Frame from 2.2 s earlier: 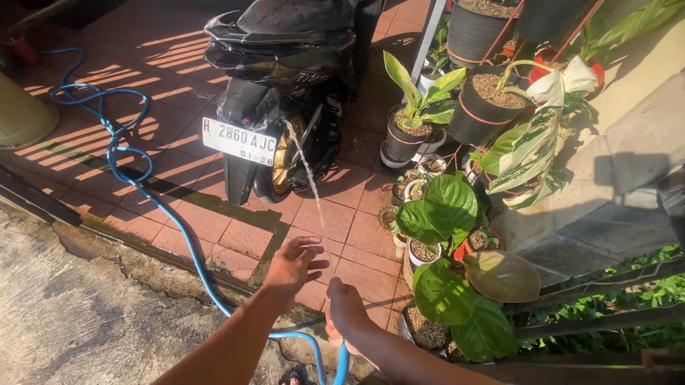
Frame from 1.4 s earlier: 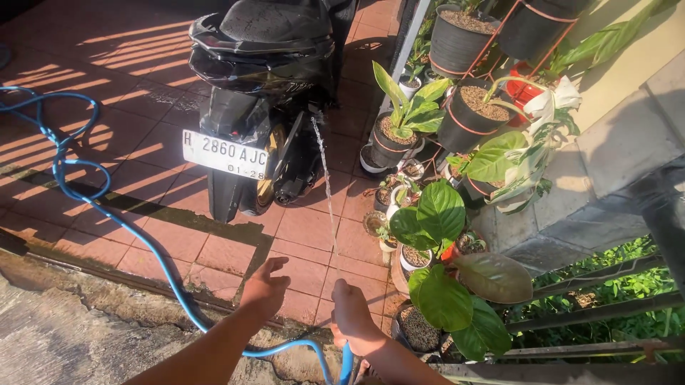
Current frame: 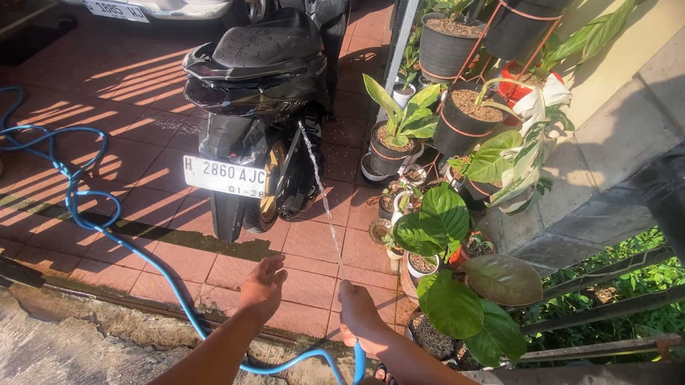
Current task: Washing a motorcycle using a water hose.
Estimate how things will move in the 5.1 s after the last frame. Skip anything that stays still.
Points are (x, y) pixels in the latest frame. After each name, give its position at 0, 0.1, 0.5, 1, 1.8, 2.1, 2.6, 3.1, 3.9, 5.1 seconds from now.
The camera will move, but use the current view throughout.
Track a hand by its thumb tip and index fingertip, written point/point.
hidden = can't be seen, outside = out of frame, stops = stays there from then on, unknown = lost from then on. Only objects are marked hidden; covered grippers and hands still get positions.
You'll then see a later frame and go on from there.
blue water hose: (360, 358) (359, 359) (362, 363) (366, 357) (373, 359) (375, 360) (382, 366) (381, 366) (377, 362) (371, 364)
left hand: (284, 273)/(282, 258) (284, 272)/(282, 258) (284, 278)/(282, 264) (284, 282)/(283, 266) (281, 286)/(280, 270) (281, 287)/(280, 272) (279, 289)/(272, 267) (279, 290)/(275, 273) (278, 293)/(281, 282) (278, 296)/(281, 287)
right hand: (344, 287)/(345, 305) (344, 288)/(346, 306) (339, 291)/(345, 310) (350, 282)/(354, 303) (357, 285)/(359, 304) (359, 286)/(360, 304) (359, 293)/(361, 312) (365, 291)/(365, 316) (366, 290)/(362, 309) (359, 300)/(357, 314)

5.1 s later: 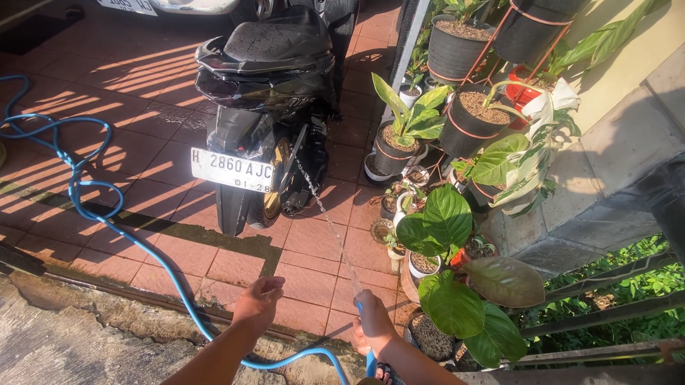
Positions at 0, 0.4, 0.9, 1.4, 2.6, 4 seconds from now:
blue water hose: (371, 361) (374, 365) (374, 373) (357, 366) stops
right hand: (360, 298)/(359, 312) (360, 302)/(358, 315) (352, 310)/(357, 333) (340, 299)/(346, 315) (350, 288)/(352, 302) (341, 306)/(358, 324)

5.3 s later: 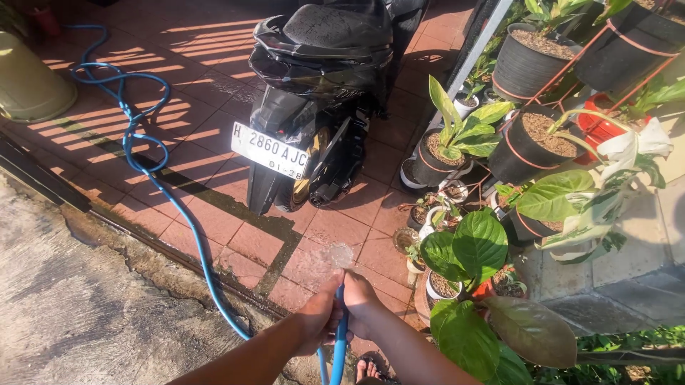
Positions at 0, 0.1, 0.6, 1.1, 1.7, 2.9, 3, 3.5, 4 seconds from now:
blue water hose: (340, 344) (334, 337) (343, 299) (339, 291) (333, 294) (324, 279) (324, 283) (325, 286) (316, 308)
left hand: (336, 274)/(339, 309) (335, 265)/(347, 294) (338, 218)/(350, 257) (332, 214)/(339, 242) (332, 216)/(337, 247) (296, 203)/(306, 233) (301, 208)/(311, 237) (300, 214)/(308, 240) (312, 229)/(320, 264)
right hand: (342, 268)/(335, 290) (343, 261)/(336, 275) (369, 249)/(367, 254) (373, 269)/(372, 275) (375, 270)/(374, 276) stops

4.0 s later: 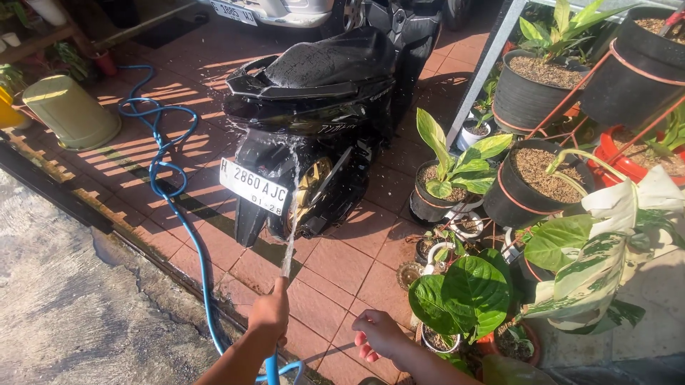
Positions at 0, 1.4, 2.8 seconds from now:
blue water hose: (272, 366) (305, 336) (289, 366)
left hand: (280, 276)/(284, 315) (314, 246)/(310, 278) (305, 283)/(303, 318)

